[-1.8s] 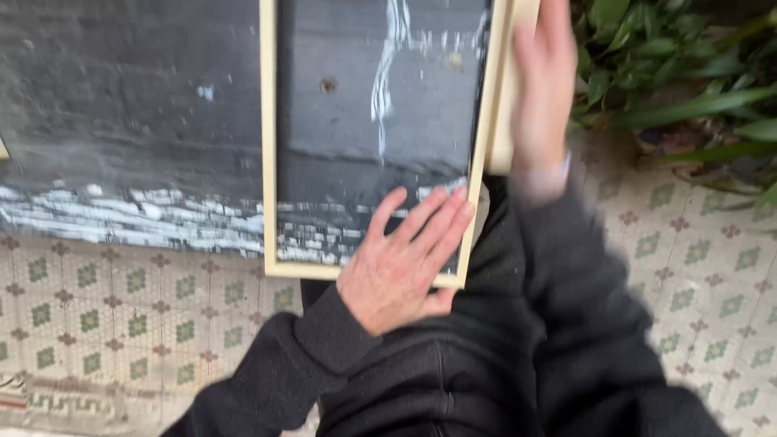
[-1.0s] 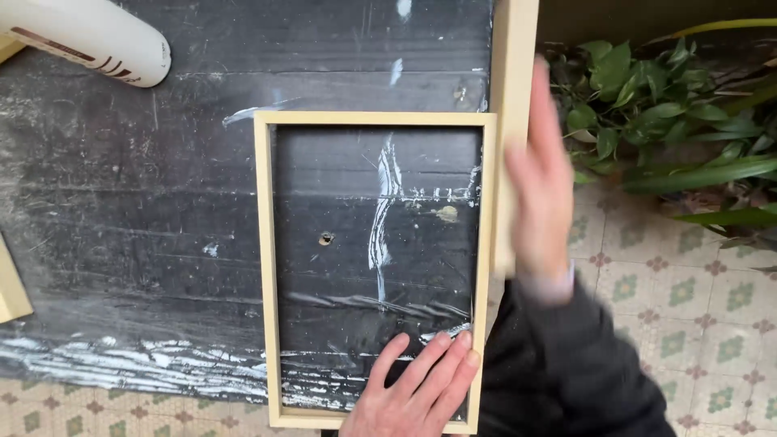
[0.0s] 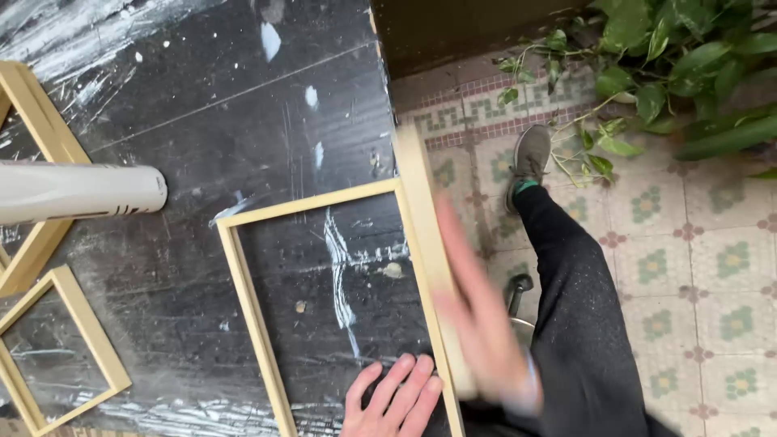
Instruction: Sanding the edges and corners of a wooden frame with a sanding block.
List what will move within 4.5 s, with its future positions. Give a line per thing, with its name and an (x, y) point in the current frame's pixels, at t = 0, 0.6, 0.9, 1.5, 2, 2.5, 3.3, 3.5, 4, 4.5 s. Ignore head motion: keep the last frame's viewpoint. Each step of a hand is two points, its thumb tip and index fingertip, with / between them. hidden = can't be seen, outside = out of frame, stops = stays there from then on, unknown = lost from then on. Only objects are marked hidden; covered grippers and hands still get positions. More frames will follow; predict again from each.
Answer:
wooden sanding block: (433, 259) (450, 335) (432, 260) (416, 205) (416, 195) (428, 232) (484, 298) (469, 315) (467, 340) (435, 318)
rectangular wooden frame: (340, 334) (343, 319) (349, 331) (365, 309) (360, 310) (365, 303) (372, 293) (365, 294) (360, 305) (367, 291)
left hand: (424, 407)/(435, 379) (418, 413)/(432, 366) (429, 429)/(440, 371) outside/(436, 371) outside/(432, 357) outside/(435, 356) outside/(435, 350) outside/(429, 351) outside/(428, 358) outside/(423, 350)
right hand: (437, 278)/(446, 204) (436, 309)/(441, 231) (446, 250)/(432, 180) (408, 241)/(434, 151) (413, 220)/(434, 130) (419, 256)/(446, 171) (486, 323)/(503, 248) (466, 339)/(477, 264) (466, 358)/(479, 283) (422, 324)/(447, 246)

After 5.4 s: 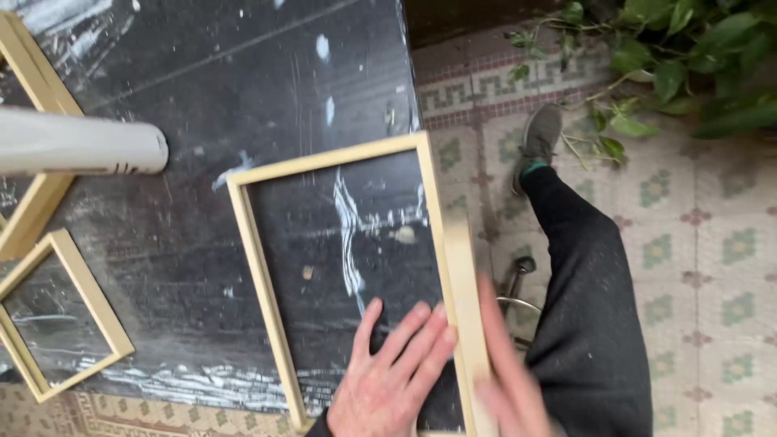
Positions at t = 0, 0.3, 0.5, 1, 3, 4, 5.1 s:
wooden sanding block: (470, 340) (437, 129) (470, 323) (481, 354) hidden (443, 293) (469, 382)
rectangular wooden frame: (352, 294) (354, 296) (343, 307) (354, 295) (353, 279) (370, 278) (367, 276)
left hand: (438, 402)/(444, 329) (424, 377)/(442, 333) (427, 378)/(439, 346) (454, 435)/(448, 325) outside/(442, 367) outside/(441, 370) (447, 411)/(436, 360)
right hand: (465, 366)/(472, 299) (443, 177)/(454, 102) (454, 272)/(461, 201) (438, 226)/(442, 154) unknown

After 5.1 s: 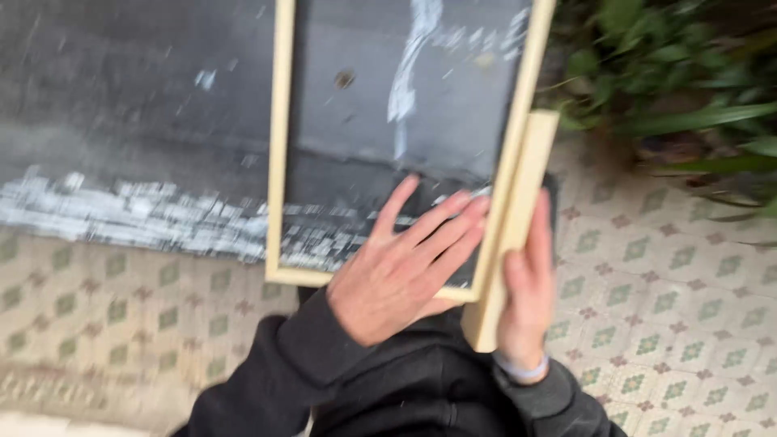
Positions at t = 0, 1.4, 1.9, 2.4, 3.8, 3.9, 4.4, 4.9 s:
wooden sanding block: (515, 231) (615, 78) (569, 251) (586, 256) (618, 254) (626, 254) (619, 253) (626, 250)
rectangular wooden frame: (398, 121) (392, 115) (369, 151) (381, 139) (404, 111) stops
left hand: (449, 277)/(478, 209) (463, 305)/(482, 213) (469, 259)/(476, 239) (488, 284)/(489, 258) (490, 303)/(486, 239) (512, 256)/(505, 181) (562, 83)/outside (477, 339)/(426, 321)
right hand: (510, 230)/(539, 166) (687, 32)/(691, 9) (575, 250)/(593, 225) (588, 260)/(608, 230) (618, 265)/(637, 232) (623, 263)/(645, 229) (618, 263)/(634, 231) (625, 261)/(645, 228)

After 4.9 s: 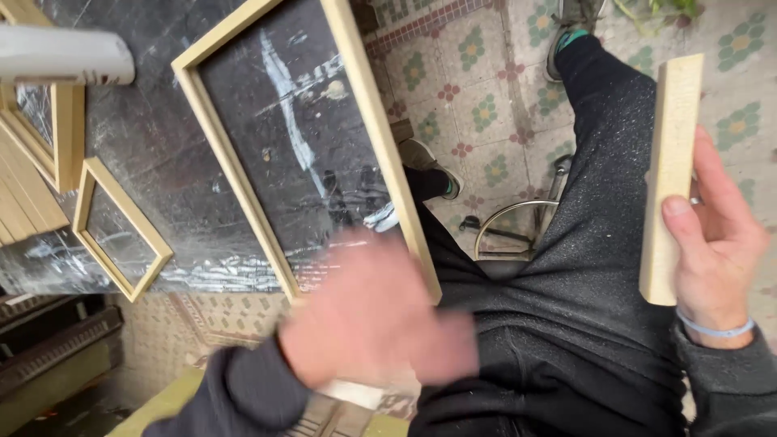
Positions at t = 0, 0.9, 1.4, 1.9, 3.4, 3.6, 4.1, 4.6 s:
wooden sanding block: (670, 180) (513, 280) (462, 299) (464, 279) (441, 122) (427, 287) (438, 293) (415, 234)
rectangular wooden frame: (310, 158) (333, 194) (307, 198) (304, 199) (296, 202) (298, 197) (308, 201) (301, 199)
left hand: (446, 331)/(391, 321) (351, 302)/(352, 294) (410, 324)/(389, 275) (426, 298)/(406, 242) (428, 302)/(409, 235) (423, 295)/(408, 234) (434, 296)/(414, 237) (421, 297)/(403, 235)
right hand: (664, 198)/(703, 135) (519, 310)/(536, 237) (461, 332)/(478, 268) (466, 307)/(484, 240) (431, 90)/(447, 60) (425, 320)/(436, 233) (448, 328)/(452, 251) (411, 261)/(422, 184)

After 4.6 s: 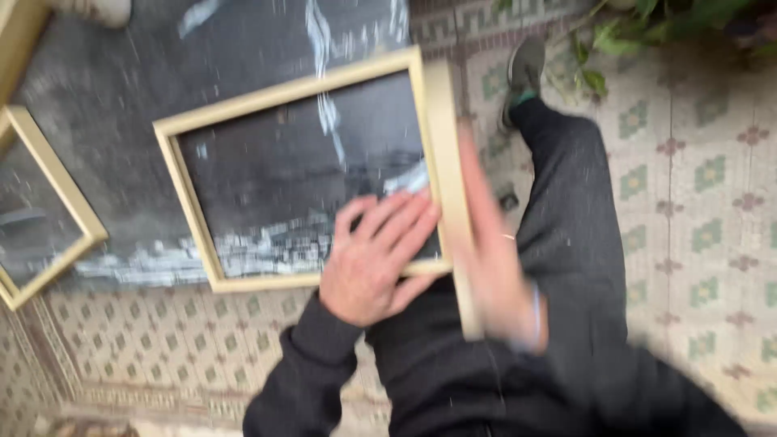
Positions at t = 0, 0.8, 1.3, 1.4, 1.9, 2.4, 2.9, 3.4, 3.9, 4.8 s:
wooden sanding block: (453, 198) (425, 178) (428, 108) (472, 126) (427, 146) (437, 134) (424, 128) (429, 131) (436, 166) (435, 123)
rectangular wooden frame: (307, 176) (301, 184) (308, 189) (301, 188) (307, 182) (304, 184) (325, 177) (330, 171) (325, 171) (320, 179)
right hand: (444, 227)/(467, 149) (464, 209)/(442, 127) (475, 67)/(417, 42) (544, 147)/(468, 75) (418, 168)/(440, 94) (441, 138)/(460, 86) (418, 97)/(412, 83) (432, 157)/(428, 115) (438, 200)/(449, 138) (437, 173)/(449, 87)

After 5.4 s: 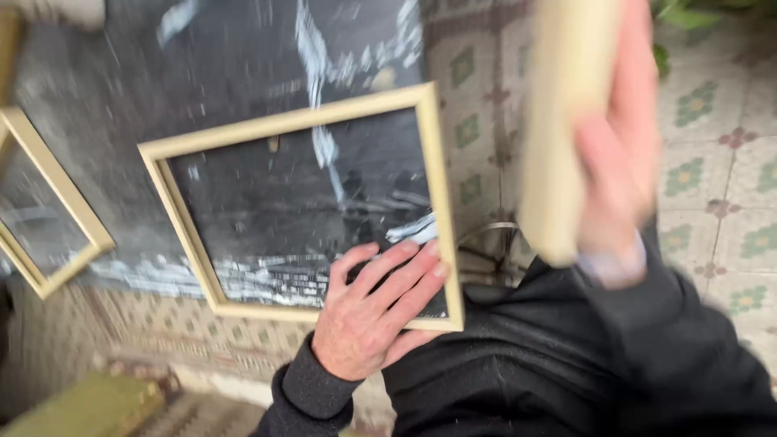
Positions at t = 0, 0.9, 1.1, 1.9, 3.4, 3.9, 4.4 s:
wooden sanding block: (568, 109) (479, 311) (439, 120) (466, 145) (584, 28) (575, 265) (588, 309)
rectangular wooden frame: (310, 212) (291, 218) (291, 216) (289, 210) (289, 212) (295, 206) (301, 223)
left hand: (438, 331)/(439, 263) (421, 313)/(428, 262) (418, 314)/(430, 262) (414, 310)/(422, 259) (418, 308)/(424, 257) (413, 305)/(422, 266) (389, 336)/(398, 308)
right hand: (563, 142)/(604, 34) (470, 302)/(508, 236) (433, 161)/(469, 54) (455, 185)/(501, 99) outside (573, 283)/(606, 225) (597, 340)/(622, 270)

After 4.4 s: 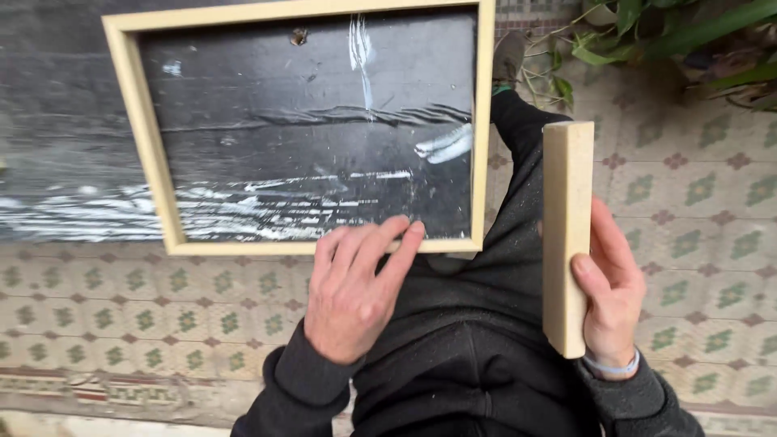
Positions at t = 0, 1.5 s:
rectangular wooden frame: (313, 131) outside
left hand: (394, 264)/(414, 224) outside

